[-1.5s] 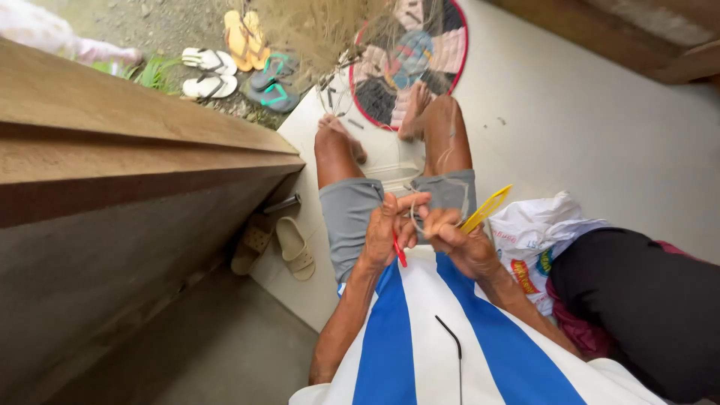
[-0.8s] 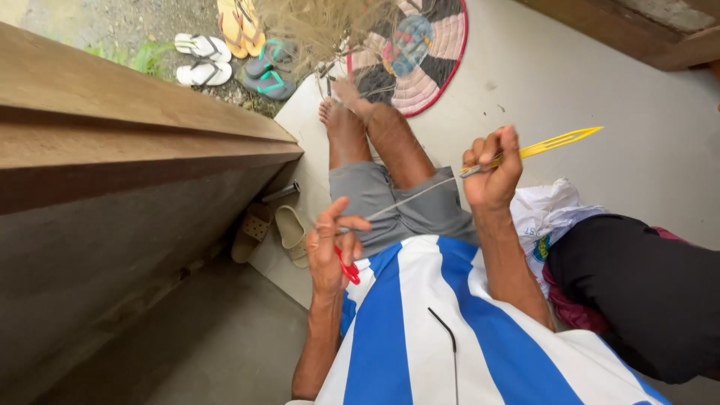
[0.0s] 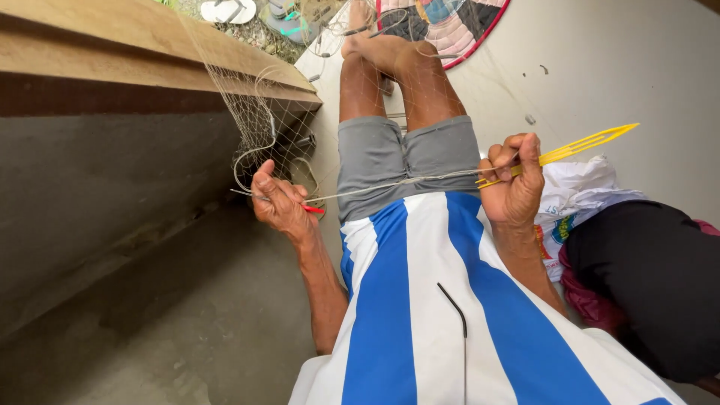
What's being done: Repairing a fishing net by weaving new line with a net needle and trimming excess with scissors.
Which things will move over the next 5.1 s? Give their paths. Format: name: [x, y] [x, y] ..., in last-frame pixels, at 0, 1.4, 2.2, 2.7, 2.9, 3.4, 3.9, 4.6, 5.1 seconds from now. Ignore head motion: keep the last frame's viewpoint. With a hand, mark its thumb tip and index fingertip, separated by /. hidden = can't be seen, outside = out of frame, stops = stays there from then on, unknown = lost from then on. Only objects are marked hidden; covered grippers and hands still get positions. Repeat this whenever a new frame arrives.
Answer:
yellow net needle: [558, 154] [570, 120] [444, 150] [514, 94] [650, 90] outside outside [518, 155] [495, 137]
red-handled scissors: [295, 205] [283, 217] [380, 225] [259, 317] [262, 263] [365, 156] [341, 236] [406, 230] [367, 208]
fishing net with weighted line: [326, 101] [333, 125] [372, 42] [290, 95] [287, 100] [461, 16] [427, 47] [391, 28] [378, 39]
left hand: [257, 178]/[266, 163] [253, 182]/[273, 171] [377, 181]/[381, 165] [233, 309]/[233, 306] [239, 235]/[228, 229] [362, 107]/[369, 100] [346, 223]/[341, 233] [436, 174]/[444, 187] [358, 169]/[374, 171]
right hand: [536, 141]/[518, 140] [544, 106]/[533, 110] [400, 163]/[405, 160] [502, 75]/[496, 102] [640, 56]/[603, 72] outside outside [495, 141]/[478, 143] [473, 125]/[455, 127]

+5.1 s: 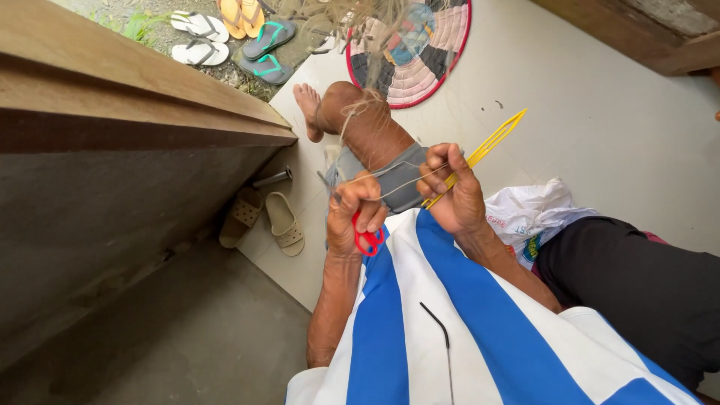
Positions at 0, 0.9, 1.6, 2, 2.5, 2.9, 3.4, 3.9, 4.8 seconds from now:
yellow net needle: [475, 158] [482, 152] [438, 181] [453, 171] [449, 168] [438, 160] [421, 170] [445, 181] [410, 187]
red-handled scissors: [361, 228] [293, 225] [372, 236] [359, 232] [353, 245] [327, 261] [317, 267] [290, 258] [361, 255]
fishing net with weighted line: [366, 73] [340, 131] [414, 140] [375, 137] [364, 151] [355, 131] [328, 125] [305, 138] [345, 121]
left hand: [351, 191]/[367, 192] [274, 195]/[282, 194] [389, 185]/[394, 182] [374, 197]/[369, 181] [366, 208]/[353, 188] [334, 232]/[327, 205] [311, 247]/[288, 203] [279, 235]/[266, 207] [346, 212]/[356, 199]
right hand: [454, 148]/[439, 150] [463, 146]/[454, 154] [402, 209]/[406, 198] [423, 185]/[427, 185] [430, 167]/[431, 182] [416, 161]/[410, 167] [397, 178]/[386, 188] [417, 204]/[405, 205] [359, 221]/[355, 208]

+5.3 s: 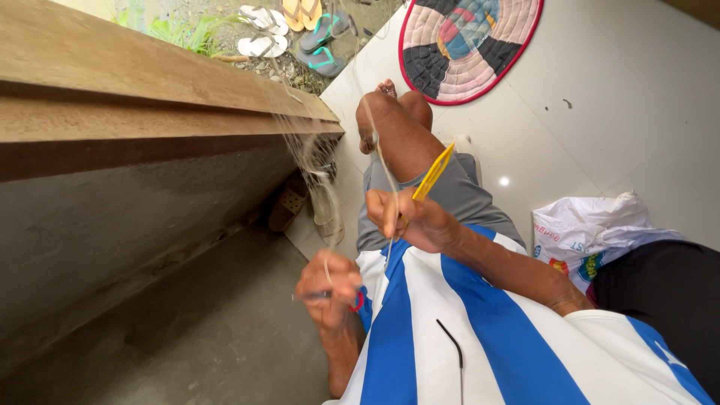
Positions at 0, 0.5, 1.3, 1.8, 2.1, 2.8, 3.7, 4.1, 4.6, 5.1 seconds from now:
yellow net needle: [430, 180] [442, 115] [587, 187] [710, 261] outside [613, 161] [484, 176] [538, 124] [563, 123] [664, 164]
red-handled scissors: [349, 297] [278, 350] [331, 224] [368, 210] [382, 210] [347, 198] [407, 226] [391, 249] [310, 289] [356, 211]
fishing net with weighted line: [332, 135] [259, 161] [400, 118] [434, 98] [451, 80] [417, 111] [446, 60] [442, 61] [370, 124] [427, 96]
left hand: [353, 292]/[359, 283] [253, 399]/[271, 384] [301, 196]/[311, 192] [348, 169]/[361, 171] [373, 162]/[384, 164] [324, 162]/[335, 156] [430, 178]/[438, 172] [417, 234]/[412, 241] [300, 300]/[293, 305] [344, 168]/[346, 165]
right hand: [405, 204]/[387, 235] [427, 107]/[421, 128] [572, 158]/[544, 144] [705, 218]/[679, 171] outside [605, 138]/[575, 121] [457, 165]/[432, 170] [526, 103]/[510, 115] [549, 103]/[532, 135] [658, 140]/[646, 131]

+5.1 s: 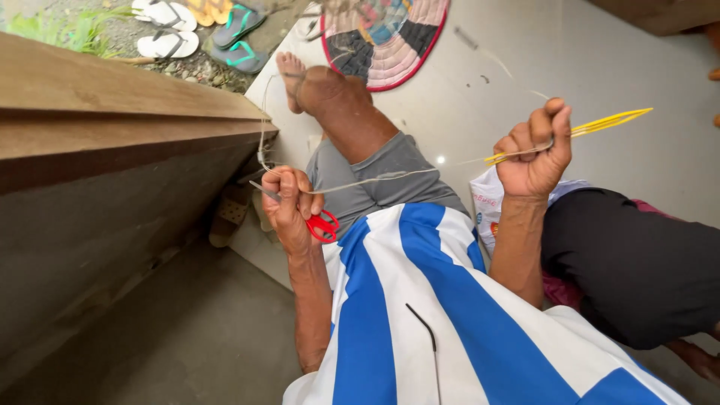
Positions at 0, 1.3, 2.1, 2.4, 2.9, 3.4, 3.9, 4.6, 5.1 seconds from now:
yellow net needle: [574, 132] [464, 147] [361, 157] [309, 104] [483, 71] [547, 55] [486, 110] [361, 170] [381, 141]
red-handled scissors: [306, 217] [296, 226] [305, 292] [269, 381] [208, 324] [272, 192] [269, 215] [330, 240] [314, 240]
fishing net with weighted line: [360, 90] [317, 78] [242, 133] [216, 178] [167, 182] [317, 95] [304, 102] [276, 63] [291, 48]
left hand: [286, 175]/[287, 171] [264, 189]/[271, 185] [296, 287]/[310, 267] [304, 390]/[321, 380] [170, 309]/[186, 295] [231, 153]/[246, 150] [233, 181]/[245, 175] [286, 189]/[335, 200] [276, 207]/[282, 205]
right hand: [566, 111]/[557, 104] [438, 141]/[441, 149] [323, 173]/[322, 194] [293, 111]/[304, 122] [455, 63]/[442, 56] [506, 33]/[485, 36] [431, 123]/[422, 121] [304, 191]/[309, 193] [345, 155]/[338, 166]

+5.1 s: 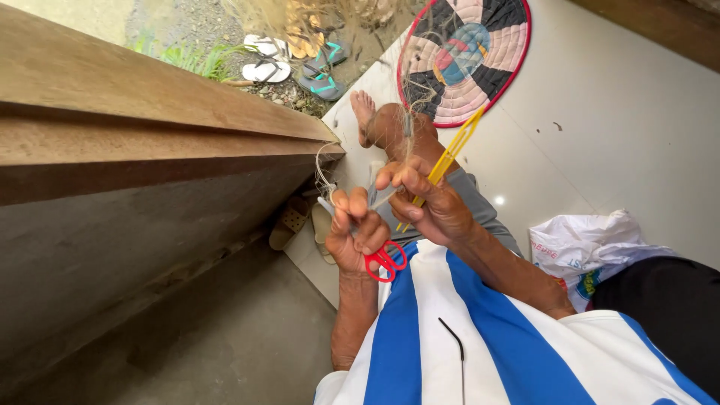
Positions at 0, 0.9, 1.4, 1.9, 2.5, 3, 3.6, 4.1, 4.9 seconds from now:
yellow net needle: [443, 164] [521, 166] [527, 183] [543, 216] [547, 204] [525, 216] [553, 148] [632, 191] [422, 178]
red-handled scissors: [368, 245] [329, 192] hidden hidden hidden [421, 171] [362, 219] [399, 213] [382, 282]
fishing net with weighted line: [377, 79] [396, 45] [405, 30] [409, 29] [403, 31] [388, 36] [388, 57] [433, 80] [341, 145]
left hand: [340, 210]/[346, 210] [306, 153]/[311, 133] [458, 196]/[439, 146] [466, 171]/[470, 176] [474, 164]/[475, 178] [446, 158]/[446, 183] [340, 178]/[351, 166] [383, 174]/[391, 163] [366, 259]/[375, 240]
right hand: [409, 173]/[400, 182] [476, 148]/[455, 140] [473, 154]/[460, 144] [495, 177]/[480, 178] [505, 174]/[485, 187] [478, 188]/[463, 201] [530, 130]/[515, 123] [624, 167]/[590, 154] [417, 162]/[386, 173]

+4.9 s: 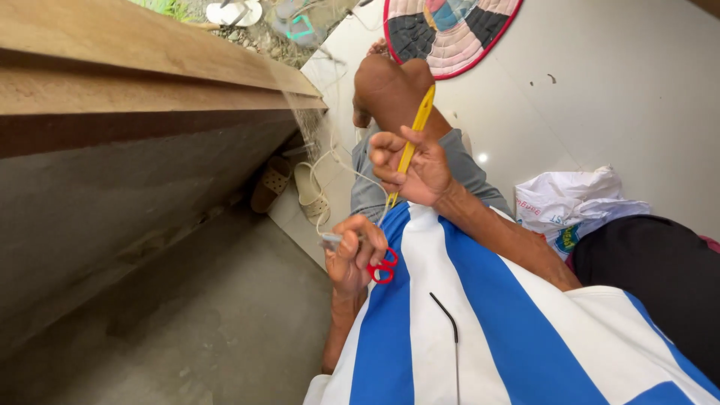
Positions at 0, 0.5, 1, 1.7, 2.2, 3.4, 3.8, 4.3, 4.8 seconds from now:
yellow net needle: [411, 144] [398, 143] [437, 120] [576, 153] [611, 149] [607, 141] [598, 153] [452, 164] [517, 123]
red-handled scissors: [369, 258] [366, 251] [358, 243] [412, 210] [416, 207] [401, 207] [364, 196] [359, 211] [353, 228]
fishing net with weighted line: [321, 107] [307, 91] [333, 90] [450, 79] [438, 92] [455, 98] [442, 77] [428, 51] [425, 49]
left hand: [352, 234]/[361, 214] [348, 227]/[361, 209] [336, 207]/[349, 190] [420, 160]/[426, 162] [424, 166]/[432, 160] [406, 169]/[401, 169] [361, 154]/[355, 152] [411, 177]/[411, 158] [319, 201]/[331, 197]
right hand: [406, 126]/[372, 139] [393, 117]/[348, 143] [417, 110]/[410, 115] [573, 136]/[563, 157] [603, 144]/[600, 140] [607, 114]/[603, 114] [560, 131]/[562, 135] [403, 159]/[409, 165] [499, 104]/[490, 127]

